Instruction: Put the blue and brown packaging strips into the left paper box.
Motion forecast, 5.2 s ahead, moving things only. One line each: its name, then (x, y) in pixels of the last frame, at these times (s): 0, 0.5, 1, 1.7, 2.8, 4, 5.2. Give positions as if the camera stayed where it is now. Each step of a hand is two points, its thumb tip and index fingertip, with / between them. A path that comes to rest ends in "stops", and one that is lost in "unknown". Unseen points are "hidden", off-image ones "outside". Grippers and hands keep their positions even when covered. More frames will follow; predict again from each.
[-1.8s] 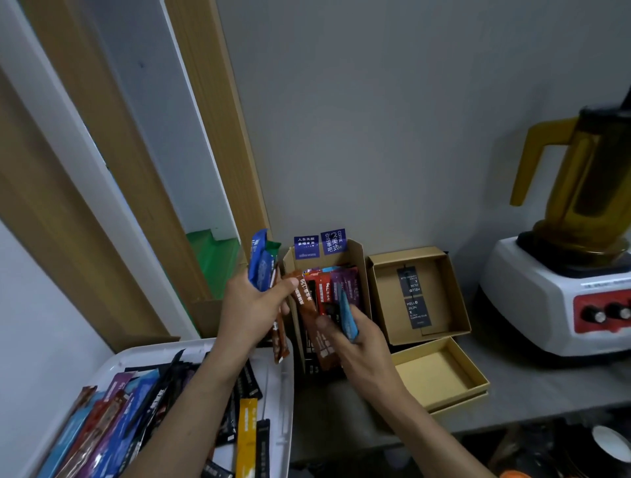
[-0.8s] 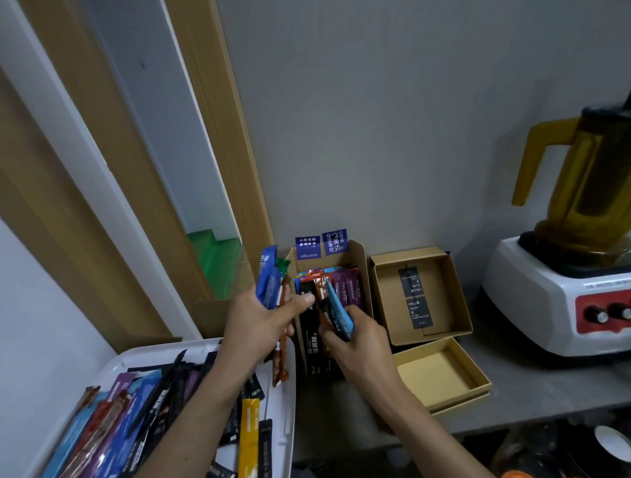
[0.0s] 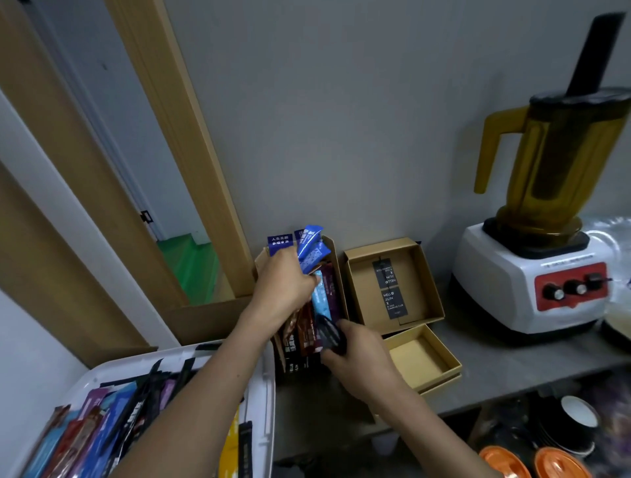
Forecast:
light blue packaging strip: (320, 299) (306, 300) stops
black packaging strip: (331, 335) (327, 307) (317, 304) (332, 286) (318, 287) stops
brown packaging strip: (268, 334) (287, 330) (280, 325) hidden (288, 311) (265, 313) (272, 329)
green packaging strip: (282, 255) (300, 248) (291, 237) hidden (256, 275) (226, 314) (294, 297)
blue packaging strip: (317, 256) (290, 264) (282, 257) (321, 249) (249, 262) (211, 300) (248, 312)
blue packaging strip: (309, 242) (282, 252) (273, 242) (313, 232) (235, 252) (198, 279) (233, 267)
left hand: (316, 273)/(304, 269) (314, 284)/(301, 269) (302, 273)/(288, 263) (322, 265)/(310, 257) (280, 264)/(265, 270) (230, 273)/(233, 287) (265, 269)/(268, 268)
right hand: (321, 349)/(327, 326) (323, 327)/(327, 298) (321, 330)/(316, 315) (312, 337)/(317, 304) (305, 339)/(319, 335) (281, 314)/(286, 306) (313, 333)/(313, 318)

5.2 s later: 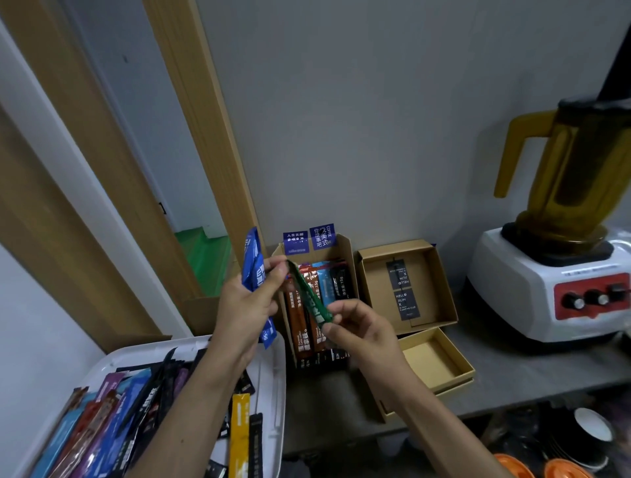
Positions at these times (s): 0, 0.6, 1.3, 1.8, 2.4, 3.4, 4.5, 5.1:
green packaging strip: (310, 294) (313, 297) (324, 299) (337, 302) stops
blue packaging strip: (264, 306) (274, 272) (282, 312) (295, 292) (324, 301) (324, 316) stops
blue packaging strip: (251, 261) (265, 253) (261, 259) (263, 253) (262, 291) (303, 302) (340, 299) (346, 293)
left hand: (283, 265)/(285, 263) (293, 270)/(290, 263) (272, 249)/(289, 272) (277, 252)/(289, 248) (282, 290)/(283, 302) (285, 301)/(276, 290) (334, 260)/(338, 261) (341, 270)/(338, 268)
right hand: (327, 330)/(327, 315) (317, 329)/(321, 313) (324, 333)/(331, 315) (308, 329)/(316, 321) (329, 295)/(331, 284) (334, 311)/(333, 306) (340, 351)/(344, 332) (327, 344)/(331, 321)

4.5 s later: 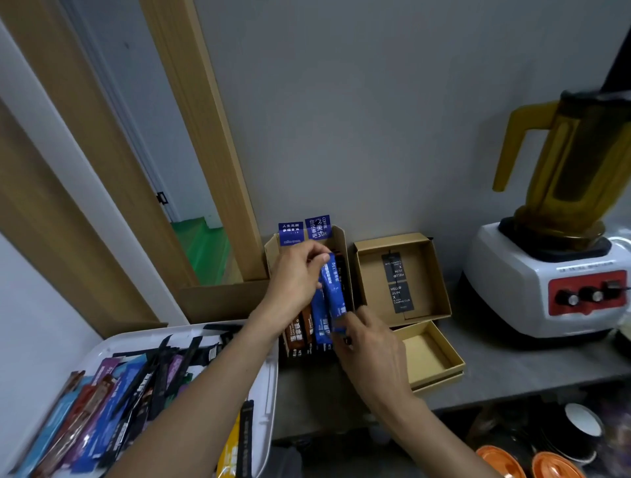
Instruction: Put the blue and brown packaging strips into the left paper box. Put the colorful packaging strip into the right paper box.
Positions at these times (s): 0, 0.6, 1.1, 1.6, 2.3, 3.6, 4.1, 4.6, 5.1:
yellow packaging strip: (230, 451) (230, 451) (230, 451) outside (68, 450) (50, 423) (58, 440) (452, 364) (432, 252)
purple packaging strip: hidden hidden (168, 445) (168, 445) (168, 445) (178, 401) (200, 385) (386, 351) (378, 281)
brown packaging strip: hidden hidden (190, 435) (190, 435) (190, 435) (211, 405) (238, 378) (400, 344) (382, 271)
blue packaging strip: (113, 409) (113, 409) (113, 409) (113, 409) (113, 409) (103, 408) (118, 349) (316, 332) (359, 302)
blue packaging strip: hidden hidden (83, 440) (83, 440) (83, 440) (65, 446) (75, 408) (318, 369) (379, 333)
purple packaging strip: (104, 373) (104, 373) (104, 373) (104, 373) (104, 373) hidden (109, 313) (283, 284) (317, 266)
brown packaging strip: (82, 420) (82, 420) (62, 423) (50, 424) (60, 415) (50, 390) (19, 367) (301, 336) (382, 285)
red and light blue packaging strips: (66, 414) (66, 414) (44, 419) (28, 423) (37, 415) (27, 407) outside (293, 358) (365, 296)
left hand: (327, 251)/(331, 252) (334, 261)/(331, 259) (120, 366)/(117, 367) (86, 431)/(49, 409) (83, 419)/(66, 415) (98, 409)/(84, 405) (115, 353)/(111, 345) (318, 327)/(324, 318) (362, 301)/(350, 281)
right hand: (331, 341)/(336, 323) (319, 334)/(323, 312) (206, 381)/(212, 377) (209, 410)/(226, 399) (184, 428)/(200, 413) (166, 381)/(186, 381) (190, 354)/(206, 347) (378, 327)/(380, 316) (374, 273)/(384, 270)

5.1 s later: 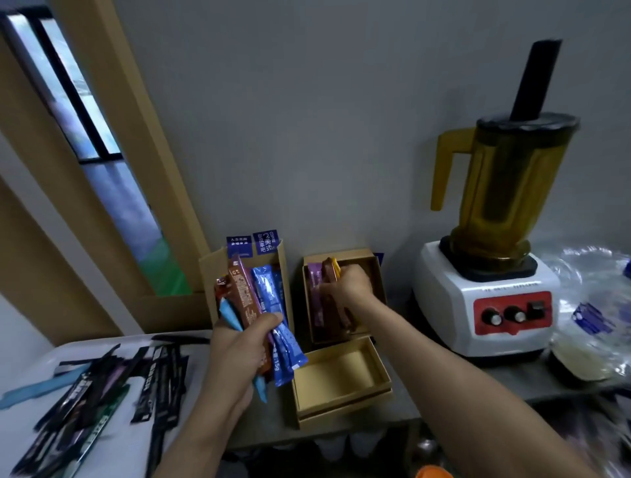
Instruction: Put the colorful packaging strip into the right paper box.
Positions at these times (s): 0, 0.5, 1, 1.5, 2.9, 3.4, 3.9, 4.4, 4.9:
yellow packaging strip: (337, 271) (346, 293) (368, 285) (383, 280) (378, 274) (382, 281) (364, 283) (388, 273) (388, 273)
purple packaging strip: (317, 296) (341, 317) stops
brown packaging strip: (330, 286) (341, 293) (342, 285) (349, 281) (349, 283) (358, 286) (368, 291) stops
blue packaging strip: (279, 317) (287, 308) (325, 312) (329, 311) (336, 268) (353, 259) (338, 254) (358, 265) (384, 282)
blue packaging strip: (278, 350) (286, 341) (314, 325) (312, 330) (317, 290) (328, 284) (313, 279) (328, 293) (335, 292)
purple packaging strip: (247, 281) (259, 253) (307, 263) (301, 270) (296, 235) (307, 232) (286, 226) (303, 240) (311, 236)
brown packaging strip: (246, 306) (263, 287) (304, 294) (297, 295) (300, 262) (306, 255) (291, 254) (304, 264) (309, 258)
red and light blue packaging strips: (231, 315) (248, 302) (288, 303) (281, 305) (284, 273) (293, 266) (279, 267) (292, 277) (297, 270)
left hand: (279, 317)/(268, 297) (290, 309)/(282, 296) (336, 315)/(313, 297) (335, 318)/(313, 301) (333, 276)/(309, 267) (344, 267)/(323, 258) (323, 260)/(308, 260) (341, 282)/(324, 269) (343, 270)/(328, 263)
right hand: (317, 287)/(328, 284) (340, 260)/(338, 280) (339, 284)/(339, 287) (348, 274)/(346, 276) (361, 267)/(344, 268) (351, 299)/(352, 282) (349, 292)/(354, 287) (345, 294)/(346, 290) (367, 299)/(359, 292)

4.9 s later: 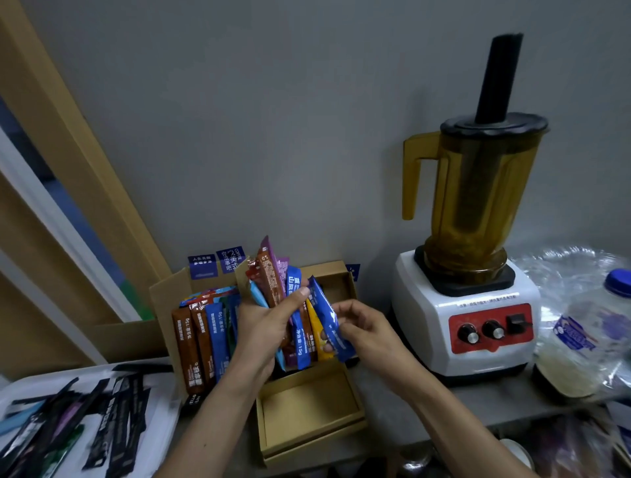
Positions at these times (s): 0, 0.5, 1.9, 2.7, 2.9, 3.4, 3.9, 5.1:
blue packaging strip: (330, 318) (332, 298) (323, 305) stops
blue packaging strip: (298, 317) (294, 309) (331, 292) (341, 293) (339, 293) (339, 296) (339, 296) hidden
purple packaging strip: (283, 274) (275, 265) (286, 288) (295, 315) (297, 314) (308, 305) (310, 309) (342, 291)
purple packaging strip: (270, 256) (262, 250) (270, 260) (273, 287) (276, 286) (286, 290) (276, 274) (274, 278)
brown packaging strip: (270, 279) (268, 275) (271, 285) (265, 292) (265, 291) (271, 290) (260, 276) (264, 283)
red and light blue packaging strips: (257, 294) (255, 288) (261, 302) (266, 320) (266, 319) (270, 320) (265, 309) (269, 315)
left hand: (307, 291)/(293, 282) (298, 282)/(282, 280) (307, 300)/(288, 290) (299, 301)/(293, 299) (300, 298)/(291, 294) (305, 299)/(296, 290) (295, 285)/(279, 282) (289, 284)/(286, 295)
right hand: (335, 320)/(327, 313) (343, 308)/(342, 300) (354, 295)/(356, 287) (334, 319)/(337, 306) (325, 325)/(332, 307) (315, 330)/(322, 332) (321, 342)/(329, 333) (335, 320)/(343, 301)

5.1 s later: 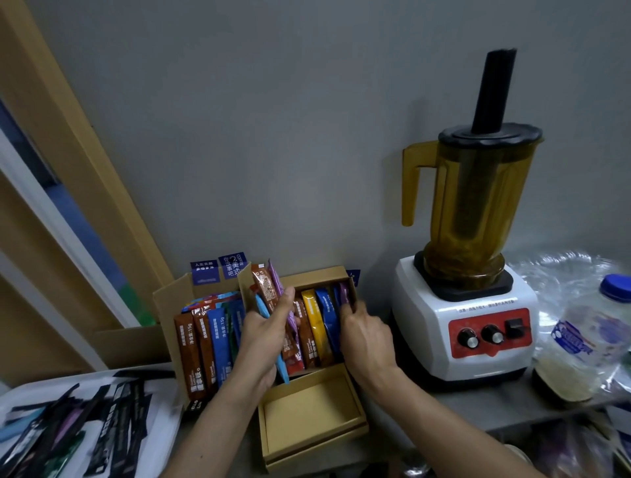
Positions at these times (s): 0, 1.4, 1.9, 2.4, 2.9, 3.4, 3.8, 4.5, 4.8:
purple packaging strip: (277, 284) (333, 305) stops
brown packaging strip: (266, 289) (287, 281) (286, 297) (305, 310) (317, 322) (318, 313) (317, 306) stops
brown packaging strip: hidden (276, 272) (272, 277) (280, 276) (270, 274) (273, 281) (299, 310) (300, 319) (303, 312)
red and light blue packaging strips: (271, 320) (277, 304) (274, 312) (277, 316) (274, 312) (279, 327) (282, 323) (283, 327) (290, 326)
left hand: (291, 289)/(287, 300) (309, 286)/(295, 293) (293, 292)/(292, 299) (307, 293)/(295, 291) (298, 285)/(288, 287) (287, 296)/(287, 301) (294, 288)/(295, 286) (285, 287)/(290, 299) (297, 286)/(301, 295)
right hand: (336, 325)/(344, 307) (331, 334)/(337, 316) (323, 318)/(325, 310) (313, 337)/(321, 321) (323, 337)/(328, 331) (315, 342)/(315, 331) (314, 329)/(309, 328) (305, 346)/(302, 333) (307, 340)/(303, 332)

